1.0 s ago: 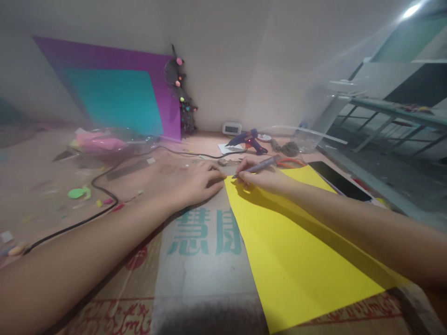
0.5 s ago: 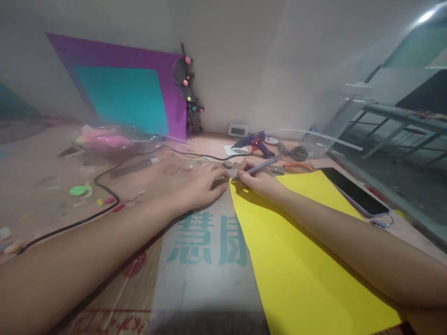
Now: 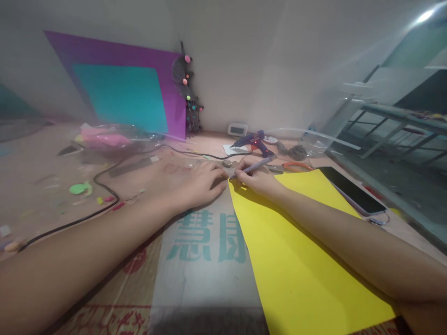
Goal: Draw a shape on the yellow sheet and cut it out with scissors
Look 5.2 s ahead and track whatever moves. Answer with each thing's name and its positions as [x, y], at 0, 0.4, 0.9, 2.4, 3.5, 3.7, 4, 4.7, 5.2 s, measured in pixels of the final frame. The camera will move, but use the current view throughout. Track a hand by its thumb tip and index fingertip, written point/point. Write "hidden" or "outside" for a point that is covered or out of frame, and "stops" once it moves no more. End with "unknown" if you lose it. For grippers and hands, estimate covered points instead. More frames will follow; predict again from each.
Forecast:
right hand: [237, 173]/[240, 177] [235, 174]/[238, 177] [238, 173]/[241, 176] [238, 174]/[242, 176] [243, 172]/[246, 175] [242, 173]/[247, 176] [245, 173]/[248, 176] [247, 173]/[250, 176] [249, 175]/[253, 177]

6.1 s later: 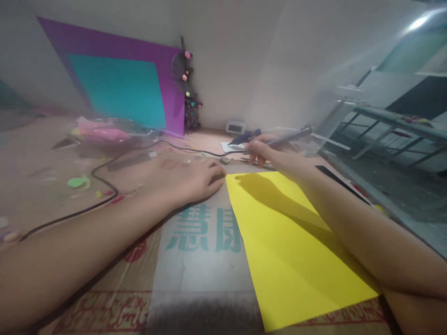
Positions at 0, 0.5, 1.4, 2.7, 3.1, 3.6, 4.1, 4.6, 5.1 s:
purple pen: [281, 141] [244, 153] [229, 166] [253, 191] [245, 186] [257, 170] [259, 163] [282, 162] [260, 164]
left hand: [224, 180]/[227, 177] [245, 221]/[240, 215] [244, 222]/[241, 214] [245, 222]/[239, 217] [244, 223]/[239, 217] [244, 218]/[238, 214] [264, 229]/[265, 216] [236, 204]/[229, 199] [220, 182]/[223, 181]
right hand: [251, 144]/[248, 152] [235, 154]/[233, 150] [220, 167]/[216, 166] [247, 181]/[239, 183] [241, 177]/[232, 178] [243, 166]/[244, 163] [245, 160]/[247, 157] [261, 148]/[251, 151] [241, 172]/[243, 175]

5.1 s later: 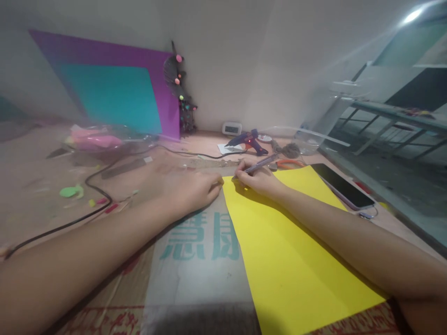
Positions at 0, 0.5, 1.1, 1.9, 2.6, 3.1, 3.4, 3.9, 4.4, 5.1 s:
purple pen: [257, 166] [256, 166] [256, 166] [259, 166] [260, 165] [259, 167] [260, 166] [269, 157] [253, 171] [258, 198]
yellow paper sheet: [296, 243] [296, 244] [296, 244] [296, 244] [296, 244] [296, 244] [296, 244] [296, 244] [285, 239] [286, 243]
left hand: [217, 185]/[220, 184] [217, 186]/[220, 184] [216, 186]/[221, 185] [217, 185]/[221, 184] [217, 186]/[221, 185] [217, 186]/[221, 185] [217, 186]/[221, 185] [219, 185]/[220, 184] [246, 234]/[239, 219] [246, 231]/[240, 216]
right hand: [238, 175]/[240, 177] [237, 175]/[239, 177] [238, 176]/[240, 178] [242, 176]/[243, 178] [244, 178]/[246, 180] [245, 181]/[248, 182] [244, 182]/[248, 183] [248, 155]/[245, 157] [243, 162]/[241, 162] [240, 192]/[237, 194]

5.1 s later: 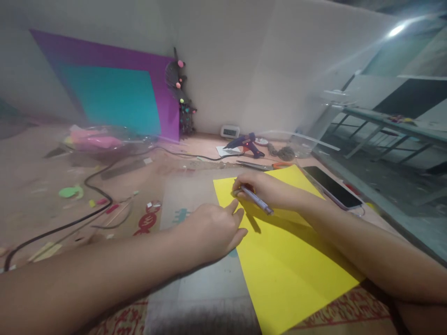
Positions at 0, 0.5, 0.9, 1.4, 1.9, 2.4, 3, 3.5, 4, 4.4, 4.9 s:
purple pen: [255, 198] [251, 185] [249, 174] [260, 180] [255, 173] [254, 174] [254, 174] [256, 173] [259, 174] [258, 175] [259, 178]
left hand: [244, 229]/[238, 215] [244, 230]/[238, 218] [217, 182]/[217, 178] [215, 184]/[215, 181] stops

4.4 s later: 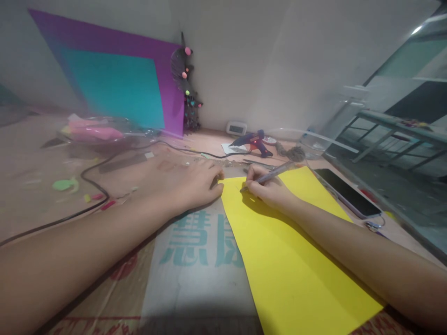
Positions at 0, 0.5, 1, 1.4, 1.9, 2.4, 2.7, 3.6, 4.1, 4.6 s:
purple pen: [268, 176] [270, 179] [270, 179] [270, 181] [270, 181] [273, 185] [274, 182] [260, 181] [266, 185] [267, 210]
left hand: [220, 184]/[220, 181] [220, 184]/[220, 181] [220, 183]/[221, 181] [220, 184]/[221, 181] [221, 184]/[221, 181] [221, 183]/[220, 181] [220, 183]/[220, 181] [218, 179]/[221, 176] [225, 191]/[228, 179] [227, 192]/[233, 180]
right hand: [247, 185]/[251, 185] [249, 190]/[253, 190] [249, 187]/[253, 188] [249, 189]/[253, 189] [250, 190]/[253, 190] [251, 197]/[255, 197] [252, 192]/[255, 193] [249, 171]/[246, 166] [252, 179]/[247, 175] [250, 199]/[244, 204]

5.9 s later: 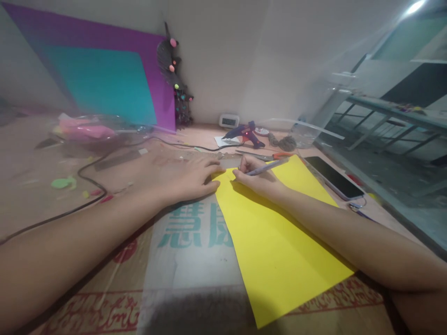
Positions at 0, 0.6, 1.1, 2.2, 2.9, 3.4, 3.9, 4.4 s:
purple pen: [260, 170] [258, 170] [258, 171] [261, 175] [268, 173] [262, 175] [265, 176] [254, 179]
right hand: [233, 172]/[245, 173] [233, 173]/[244, 174] [233, 173]/[245, 175] [232, 181]/[246, 182] [233, 173]/[246, 175] [233, 180]/[247, 181] [232, 177]/[245, 180] [239, 171]/[239, 167]

